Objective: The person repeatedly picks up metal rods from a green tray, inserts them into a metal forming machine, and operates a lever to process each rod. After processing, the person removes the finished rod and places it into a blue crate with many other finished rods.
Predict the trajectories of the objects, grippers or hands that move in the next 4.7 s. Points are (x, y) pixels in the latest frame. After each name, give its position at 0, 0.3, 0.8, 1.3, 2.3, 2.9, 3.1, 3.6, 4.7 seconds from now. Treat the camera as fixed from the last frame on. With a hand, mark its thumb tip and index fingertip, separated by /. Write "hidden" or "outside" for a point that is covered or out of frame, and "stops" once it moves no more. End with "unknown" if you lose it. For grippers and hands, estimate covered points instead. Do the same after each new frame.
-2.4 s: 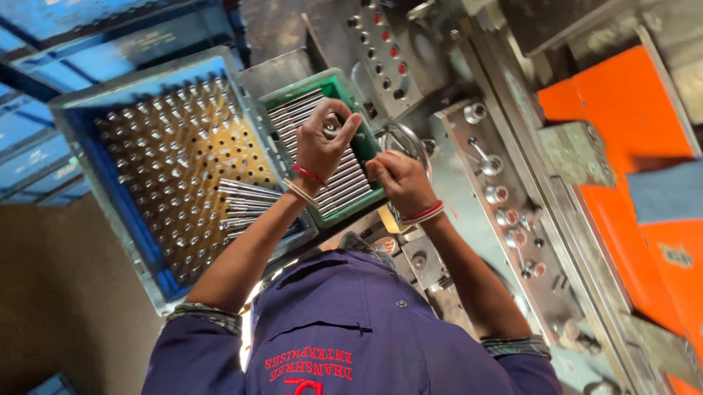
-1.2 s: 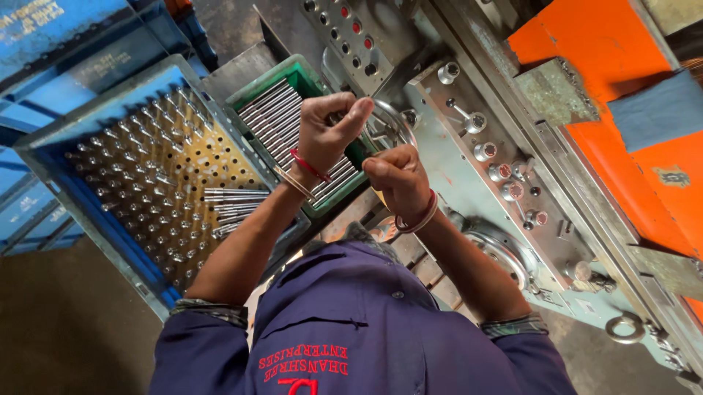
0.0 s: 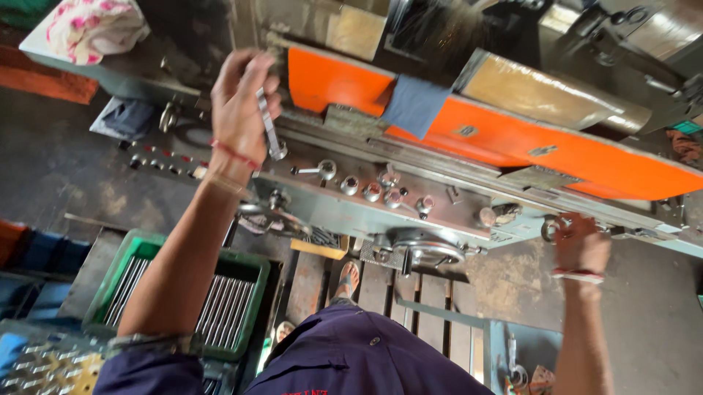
steel rod: (267, 121) (405, 20) (439, 72) hidden hidden (460, 55) (465, 47) (463, 45) (463, 34)
left hand: (263, 63)/(264, 64) outside (462, 24)/(461, 26) (465, 52)/(463, 54) (461, 43)/(458, 47) outside/(467, 12) outside/(461, 5) outside/(457, 7) outside
right hand: (558, 224)/(565, 223) (694, 143)/(691, 142) outside outside outside/(702, 106) outside outside outside outside

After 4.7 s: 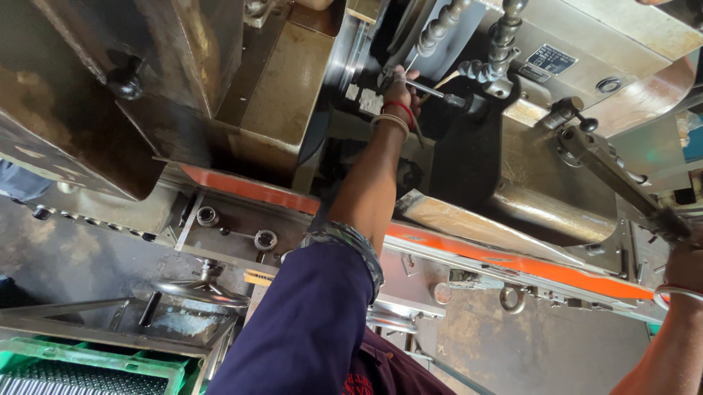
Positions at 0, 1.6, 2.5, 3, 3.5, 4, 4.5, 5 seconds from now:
steel rod: (415, 124) (396, 92) (396, 92) (382, 102) (355, 121) hidden hidden hidden
steel rod: (422, 88) (414, 87) (417, 86) (424, 96) (258, 192) (21, 330) outside outside
metal clamp collar: hidden (368, 93) (367, 94) (353, 98) (324, 105) hidden hidden hidden
metal clamp collar: (388, 78) (388, 75) (388, 73) (311, 105) (173, 162) (40, 313) outside outside
hex key: hidden hidden hidden (547, 321) (301, 311) (75, 303) outside hidden
long machine lever: (622, 183) (632, 185) (618, 188) (591, 182) hidden hidden hidden hidden
left hand: (398, 54)/(416, 66) (390, 68)/(389, 66) (387, 66)/(391, 64) (428, 73)/(434, 65) (192, 166)/(170, 147) (45, 289)/(70, 301) outside outside
right hand: (690, 227)/(687, 236) (672, 228)/(671, 247) (690, 258)/(696, 276) (520, 271)/(534, 261) (218, 256)/(215, 224) (83, 297)/(97, 312) outside outside

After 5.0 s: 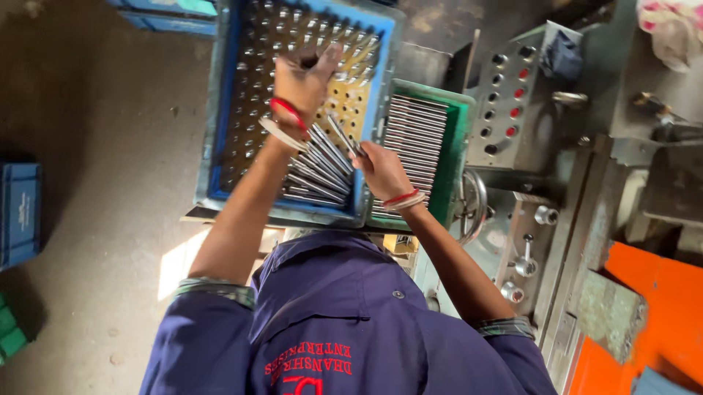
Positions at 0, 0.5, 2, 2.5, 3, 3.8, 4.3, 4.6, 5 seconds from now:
steel rod: hidden (306, 173) (433, 206) (395, 215) (445, 176) (456, 223) (381, 173) (388, 186) (654, 308)
metal clamp collar: (306, 61) hidden (443, 175) (437, 200) (450, 173) (460, 223) (425, 183) (413, 169) hidden
hex key: hidden hidden (438, 226) (444, 237) (449, 238) (448, 268) (447, 309) (372, 354) outside
left hand: (337, 49)/(336, 74) (288, 148)/(270, 151) (446, 168)/(447, 176) (463, 213)/(445, 223) (482, 182)/(462, 195) (488, 242)/(469, 246) (403, 153)/(403, 155) (425, 161)/(423, 163) outside
right hand: (356, 159)/(357, 156) (301, 189)/(294, 184) (423, 228)/(439, 225) (442, 253)/(447, 246) (462, 249)/(439, 264) (453, 276)/(444, 305) (440, 317)/(420, 327) (375, 366)/(368, 374) outside

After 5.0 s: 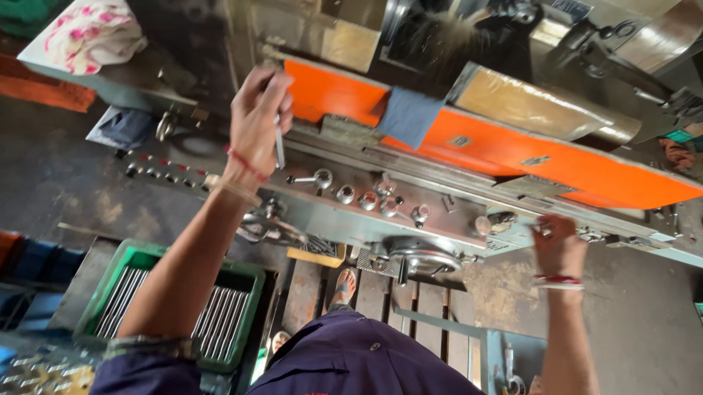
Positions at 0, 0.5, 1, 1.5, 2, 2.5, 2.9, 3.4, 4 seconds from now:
steel rod: (278, 137) (439, 48) hidden hidden hidden (457, 62) (459, 54) (457, 48) (456, 46)
long machine lever: (635, 77) (639, 77) (638, 83) (641, 85) (636, 84) (636, 88) stops
left hand: (285, 80)/(285, 84) outside (455, 51)/(450, 56) (454, 56)/(450, 60) (449, 52)/(443, 55) (456, 5)/(459, 19) (448, 9)/(455, 23) outside/(447, 15) (438, 3)/(454, 15)
right hand: (532, 228)/(543, 223) outside (699, 100)/(698, 108) (687, 100)/(695, 99) (692, 103)/(693, 108) outside outside outside outside

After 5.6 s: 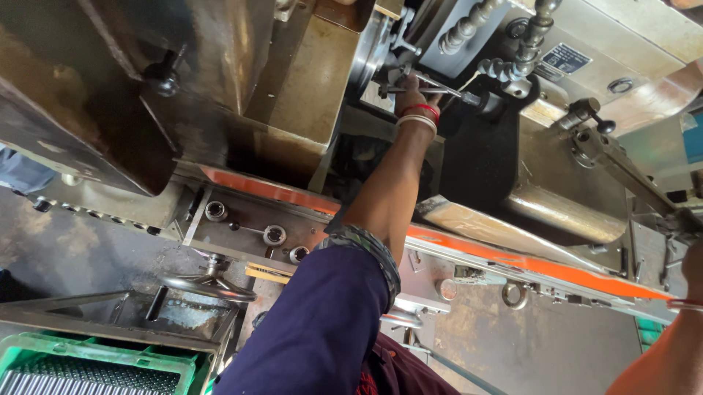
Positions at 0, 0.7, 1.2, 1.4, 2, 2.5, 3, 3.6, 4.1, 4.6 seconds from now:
steel rod: (432, 82) (425, 102) (207, 164) (120, 248) outside outside outside hidden hidden hidden
steel rod: (418, 90) (438, 87) (438, 87) hidden hidden hidden hidden hidden hidden hidden
metal clamp collar: (404, 68) (338, 93) (243, 130) (166, 203) outside outside hidden hidden hidden outside
metal clamp collar: (387, 91) (407, 72) (407, 72) hidden hidden hidden hidden hidden hidden hidden
hex key: hidden (648, 312) (422, 336) (323, 346) outside hidden hidden hidden hidden outside
small ball-tipped control lever: (256, 232) (256, 232) (256, 234) (255, 235) (248, 243) stops
left hand: (408, 66)/(407, 64) (440, 75)/(438, 70) (280, 148)/(244, 110) (66, 226)/(57, 218) outside outside outside outside outside outside
right hand: (692, 235)/(689, 244) (648, 277)/(671, 275) (243, 249)/(228, 224) (231, 263)/(225, 235) (8, 366)/(36, 384) outside outside outside outside outside

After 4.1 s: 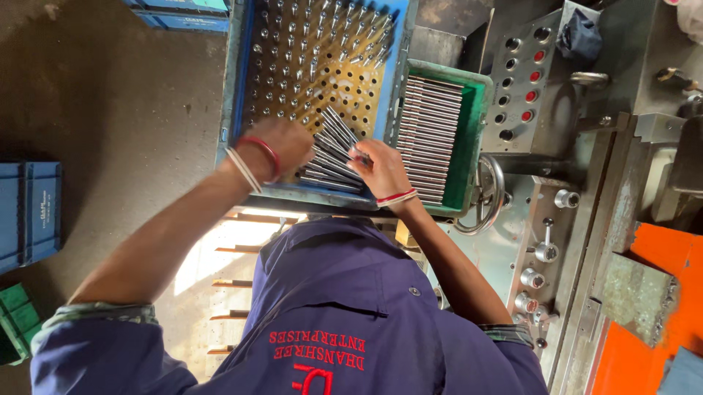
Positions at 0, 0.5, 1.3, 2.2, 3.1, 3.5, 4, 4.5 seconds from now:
steel rod: (343, 147) (392, 144) (427, 187) (440, 176) (700, 266) outside hidden hidden
metal clamp collar: hidden (376, 102) (460, 172) (487, 140) hidden hidden hidden hidden
hex key: hidden (417, 150) (476, 217) (496, 225) hidden hidden hidden hidden
left hand: (304, 152)/(292, 151) (375, 92)/(377, 112) (488, 183)/(468, 192) (498, 127)/(492, 140) outside outside outside outside
right hand: (348, 165)/(353, 152) (408, 163)/(417, 169) (473, 225)/(476, 220) (504, 241)/(485, 248) outside outside outside outside

